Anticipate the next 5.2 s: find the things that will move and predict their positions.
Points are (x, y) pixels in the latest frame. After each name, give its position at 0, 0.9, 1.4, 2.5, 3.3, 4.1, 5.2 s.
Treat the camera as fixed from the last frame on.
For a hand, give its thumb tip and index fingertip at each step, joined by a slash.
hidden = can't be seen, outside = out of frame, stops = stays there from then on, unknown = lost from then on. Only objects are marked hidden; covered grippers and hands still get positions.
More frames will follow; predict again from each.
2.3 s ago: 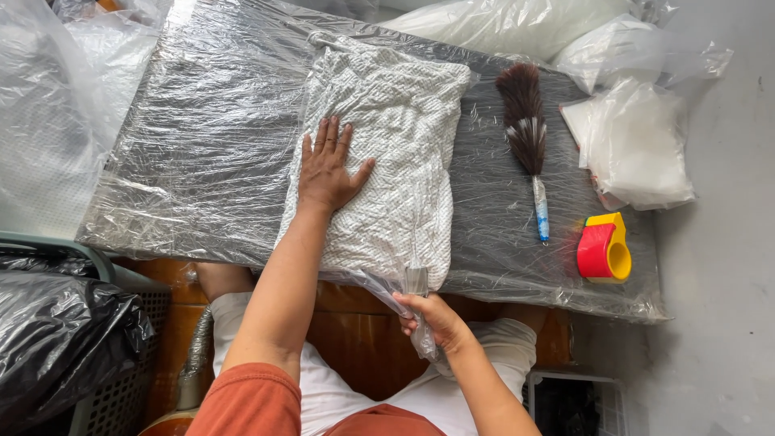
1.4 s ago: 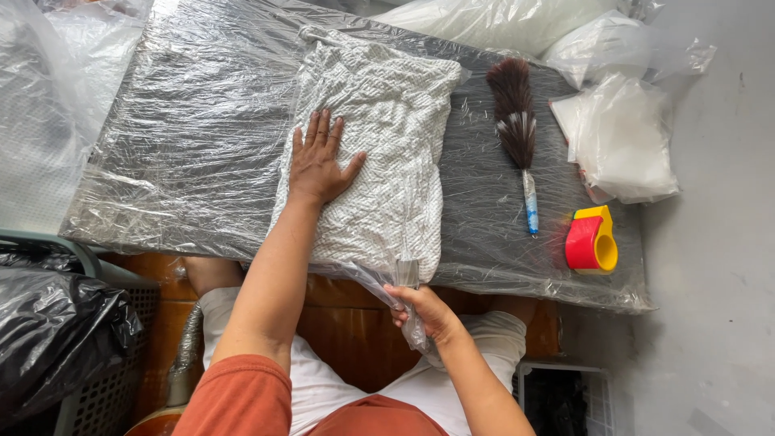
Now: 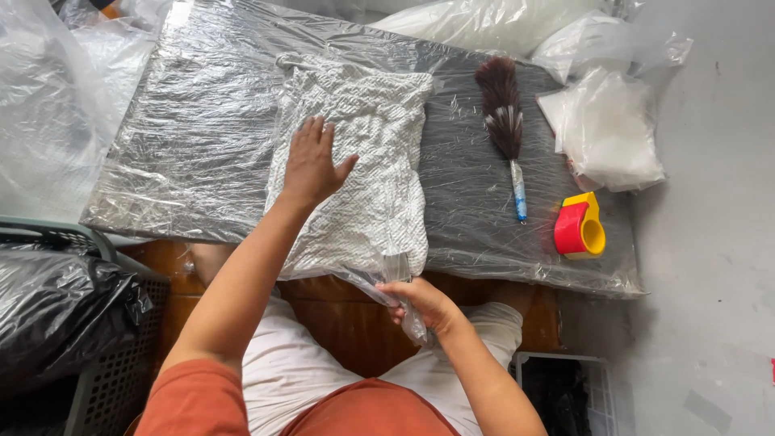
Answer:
left hand: (360, 160)/(332, 129) (385, 106)/(425, 69) (432, 116)/(426, 86) (353, 185)/(335, 154) (347, 183)/(335, 155) (346, 145)/(325, 116) (308, 181)/(267, 165)

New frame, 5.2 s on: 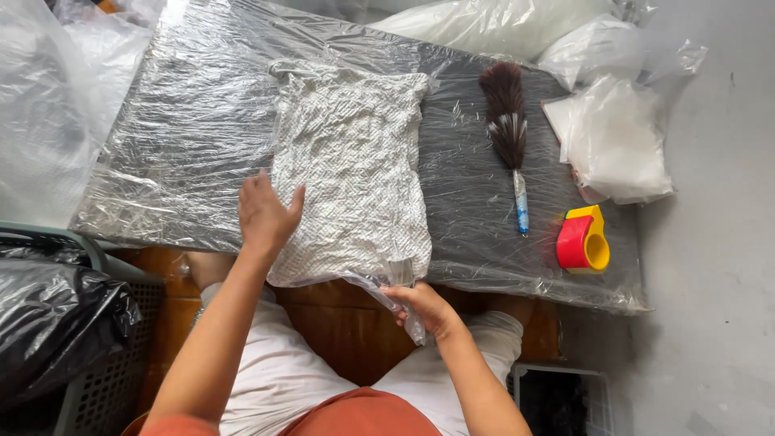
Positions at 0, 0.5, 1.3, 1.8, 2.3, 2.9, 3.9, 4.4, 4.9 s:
white quilted pillow in clear plastic bag: (350, 173) (352, 167) (357, 165) (358, 164) (353, 164) (348, 171) (356, 161) (351, 163) (364, 154)
grey vacuum hose with nozzle: (411, 315) (415, 311) (403, 309) (399, 308) (393, 310) (386, 313) (383, 322) (357, 341) (352, 323)
left hand: (304, 190)/(262, 172) (326, 208)/(301, 201) (284, 249)/(284, 253) (367, 300)/(373, 295) (375, 274)/(381, 286) (377, 278)/(384, 283) (390, 320)/(390, 333) (364, 340)/(370, 351) (330, 299)/(343, 313)
right hand: (383, 293)/(386, 291) (392, 277)/(396, 283) (381, 267)/(387, 274) (377, 260)/(379, 272) (373, 264)/(374, 274) (385, 265)/(384, 273) (382, 226)/(386, 238) (385, 218)/(403, 236) (402, 252)/(405, 249)

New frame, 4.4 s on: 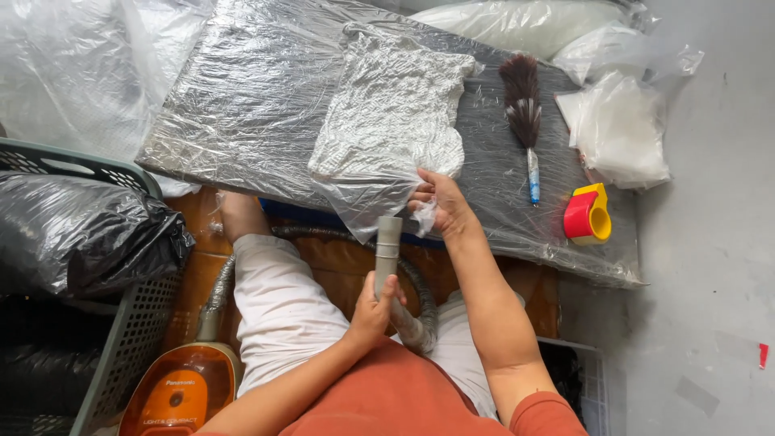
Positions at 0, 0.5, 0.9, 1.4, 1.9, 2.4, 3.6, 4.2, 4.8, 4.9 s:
white quilted pillow in clear plastic bag: (391, 115) (398, 117) (393, 115) (390, 113) (397, 123) (391, 155) (403, 117) (426, 36) (393, 116) (393, 121)
grey vacuum hose with nozzle: (386, 272) (377, 270) (403, 236) (444, 247) (488, 258) stops
left hand: (392, 274)/(396, 287) (357, 247)/(366, 267) (400, 221)/(411, 223) (336, 183)/(318, 176) (232, 285)/(231, 291) outside (360, 146)/(344, 164) (513, 155)/(526, 89) (460, 201)/(461, 186) (432, 179)/(431, 160)
right hand: (416, 168)/(432, 184) (425, 208)/(427, 207) (420, 204)/(427, 207) (423, 204)/(432, 210) (432, 205)/(435, 203) (423, 202)/(430, 189) (433, 198)/(446, 201) (422, 185)/(421, 178) (400, 216)/(393, 221) (400, 228)/(397, 223)

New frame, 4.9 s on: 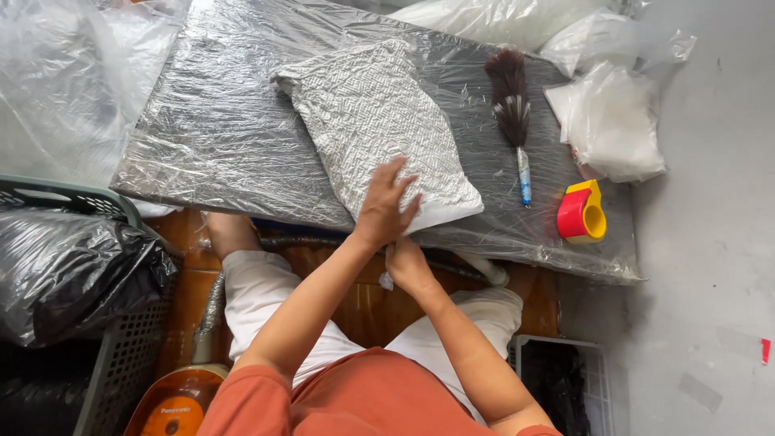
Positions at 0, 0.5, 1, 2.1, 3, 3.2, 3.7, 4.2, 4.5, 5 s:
white quilted pillow in clear plastic bag: (378, 133) (381, 136) (378, 91) (368, 165) (371, 132) (387, 134) (385, 163) (386, 156) (412, 183) (410, 180)
left hand: (420, 194)/(417, 176) (374, 161)/(347, 164) (473, 140)/(456, 92) (327, 207)/(317, 198) (338, 189)/(348, 187) (341, 182)/(351, 181) (405, 244)/(407, 239) (412, 249)/(407, 243) (408, 244)/(403, 242) (408, 247)/(401, 245)
right hand: (390, 243)/(388, 238) (415, 250)/(417, 259) (426, 196)/(418, 209) (420, 237)/(424, 249) (409, 229)/(402, 238) (405, 231)/(402, 239) (411, 243)/(408, 250) (410, 258)/(417, 250) (415, 258)/(420, 247) (384, 289)/(387, 281)

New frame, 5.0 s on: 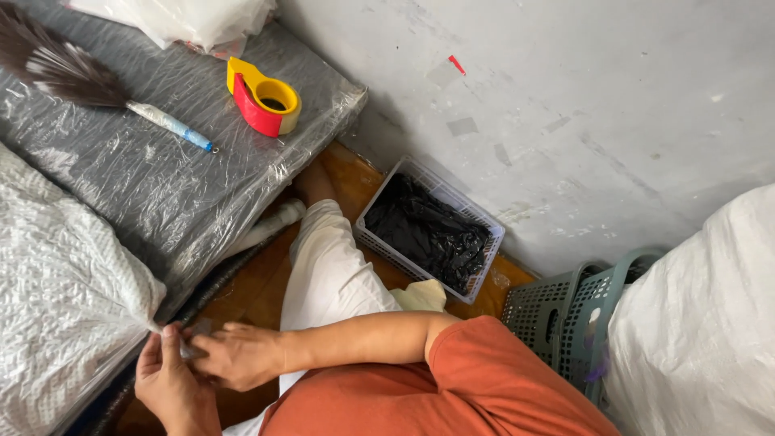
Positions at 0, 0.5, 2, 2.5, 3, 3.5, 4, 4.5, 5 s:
white quilted pillow in clear plastic bag: (61, 291) (83, 292) (29, 340) (58, 337) (43, 340) (53, 328) (52, 332) (38, 341) (37, 342)
red and yellow tape dispenser: (263, 99) (263, 99) (252, 249) (227, 296) (204, 303) (199, 309) (204, 308) (210, 307) (203, 315)
left hand: (168, 329)/(162, 335) (156, 334)/(164, 336) (159, 332)/(184, 321) (159, 335)/(185, 324) (133, 349)/(177, 328) (159, 330)/(183, 321) (158, 327)/(183, 333) (139, 345)/(170, 338) (150, 340)/(177, 339)
right hand: (203, 384)/(201, 367) (284, 287)/(274, 275) (285, 219)/(275, 243) (262, 269)/(237, 275) (233, 287)/(222, 280) (225, 292)/(219, 284) (236, 287)/(223, 289) (244, 284)/(228, 286) (241, 296)/(224, 297)

